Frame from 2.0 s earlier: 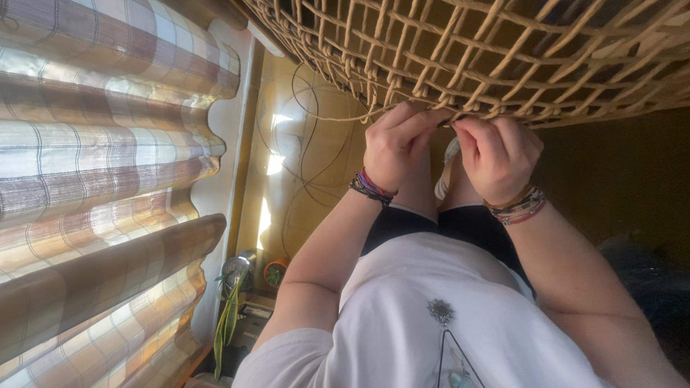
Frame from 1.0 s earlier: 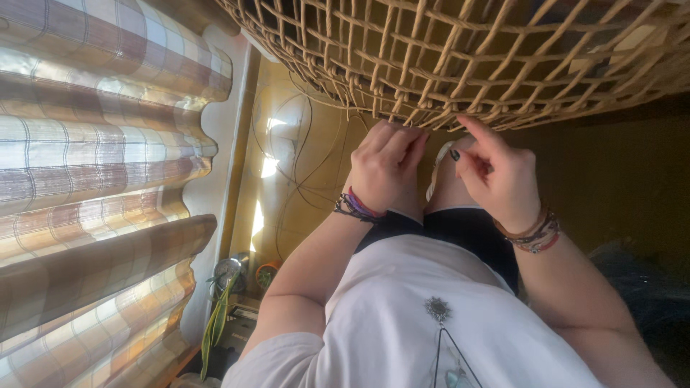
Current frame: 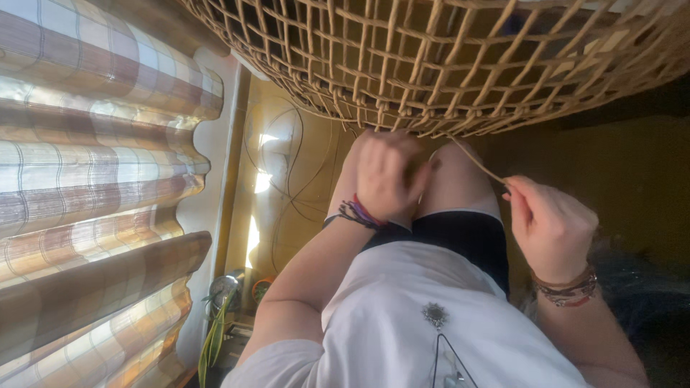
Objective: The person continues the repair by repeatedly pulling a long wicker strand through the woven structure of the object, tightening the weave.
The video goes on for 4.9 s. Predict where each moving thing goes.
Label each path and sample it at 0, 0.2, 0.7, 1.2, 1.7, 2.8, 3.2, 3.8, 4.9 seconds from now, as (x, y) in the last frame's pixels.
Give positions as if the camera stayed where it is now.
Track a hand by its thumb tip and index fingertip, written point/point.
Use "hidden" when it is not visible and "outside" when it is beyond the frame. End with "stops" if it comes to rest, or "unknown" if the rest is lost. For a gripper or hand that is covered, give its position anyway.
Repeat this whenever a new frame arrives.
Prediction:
long wicker strand: (480, 164) (481, 163) (460, 135) (513, 156) (498, 139) (544, 140) (458, 169) (509, 163) (488, 161)
left hand: (435, 168)/(422, 155) (472, 176)/(467, 174) (451, 150)/(440, 148) (504, 157)/(501, 147) (491, 150)/(484, 154) (369, 131)/(385, 129) (309, 118)/(331, 105) (330, 123)/(344, 118) (327, 125)/(344, 119)
right hand: (516, 190)/(511, 188) (506, 184)/(497, 169) (482, 140)/(484, 141) (532, 154)/(529, 155) (507, 154)/(500, 140) (611, 122)/(558, 114) (503, 165)/(451, 188) (548, 227)/(534, 234) (538, 221)/(519, 203)

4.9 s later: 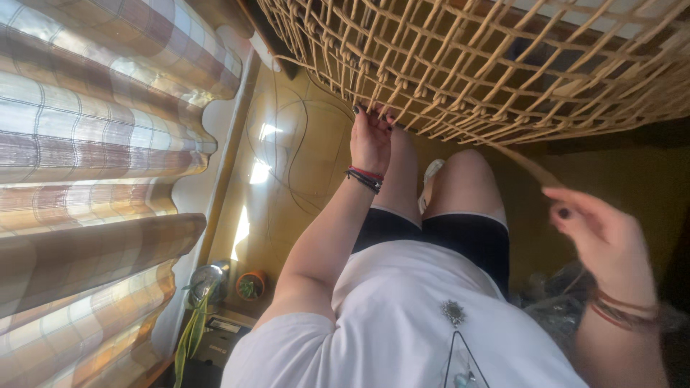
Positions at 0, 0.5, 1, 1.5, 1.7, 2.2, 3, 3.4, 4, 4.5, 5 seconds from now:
long wicker strand: (520, 160) (508, 159) (509, 159) (510, 166) (457, 133) (450, 127) (542, 157) (522, 168) (466, 136) (510, 149) (532, 157)
left hand: (359, 112)/(376, 108) (359, 115)/(375, 109) (360, 114)/(374, 112) (360, 114)/(377, 111) (360, 110)/(377, 105) (359, 109)/(376, 104) (362, 112)/(377, 107) (362, 116)/(377, 111) (430, 121)/(426, 116) (414, 148)/(425, 128) (412, 149)/(425, 129)
right hand: (565, 219)/(546, 201) (542, 207)/(525, 197) (571, 211)/(551, 198) (555, 216)/(543, 192) (462, 167)/(454, 162) (474, 160)/(460, 150) (564, 209)/(552, 201) (604, 206)/(593, 199) (481, 172)/(476, 152) (569, 188)/(565, 186) (598, 190)/(592, 181)

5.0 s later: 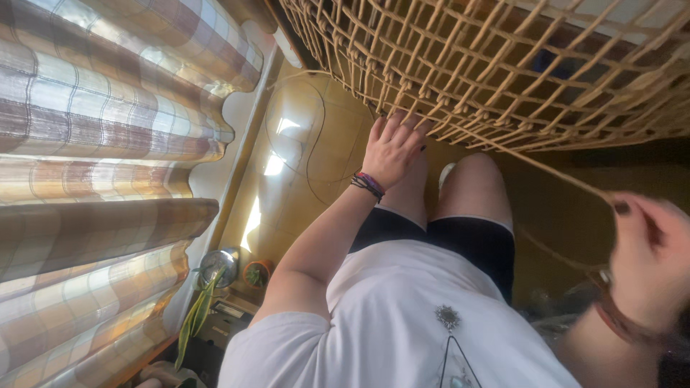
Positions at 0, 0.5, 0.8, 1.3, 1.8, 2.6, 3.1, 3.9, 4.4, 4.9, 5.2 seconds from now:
long wicker strand: (534, 163) (519, 157) (461, 134) (463, 125) (460, 129) (502, 154) (489, 147) (528, 169) (530, 173) (523, 173) (461, 130)
right hand: (598, 202)/(593, 191) (576, 191)/(567, 187) (483, 168)/(481, 152) (488, 162)/(478, 151) (485, 158)/(474, 153) (559, 204)/(543, 189) (540, 195)/(527, 181) (611, 215)/(589, 214) (593, 230)/(574, 218) (591, 233)/(569, 221) (474, 153)/(477, 144)

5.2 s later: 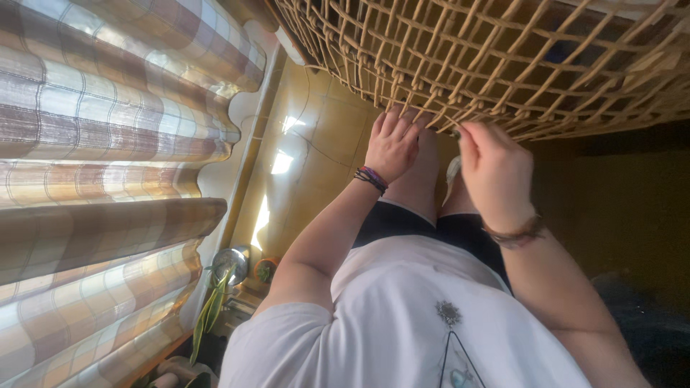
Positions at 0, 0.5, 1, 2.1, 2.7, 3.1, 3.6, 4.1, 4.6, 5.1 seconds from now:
long wicker strand: (455, 123) (457, 126) (466, 131) (526, 156) (525, 158) (504, 143) (520, 144) (536, 154) (540, 153) (550, 156)
right hand: (468, 146)/(472, 137) (490, 153)/(484, 147) (507, 159)/(502, 149) (598, 191)/(590, 190) (595, 200)/(578, 197) (547, 173)/(540, 167) (580, 182)/(563, 177) (600, 190)/(589, 185) (601, 188)/(589, 185) (630, 192)/(615, 190)

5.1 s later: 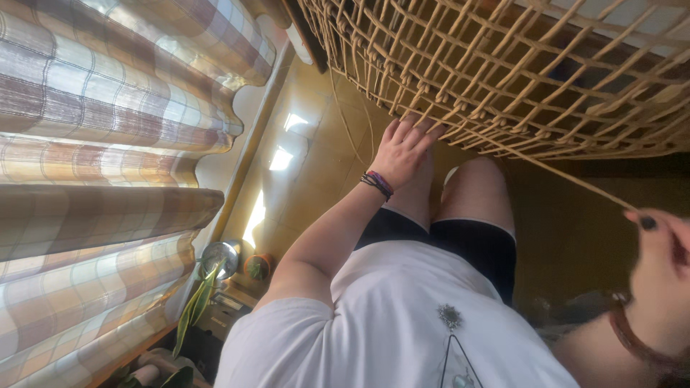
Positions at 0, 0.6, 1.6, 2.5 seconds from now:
long wicker strand: (555, 170) (579, 156) (529, 164) hidden
right hand: (631, 211)/(616, 208) (614, 217)/(599, 208) (602, 203)/(581, 194) unknown

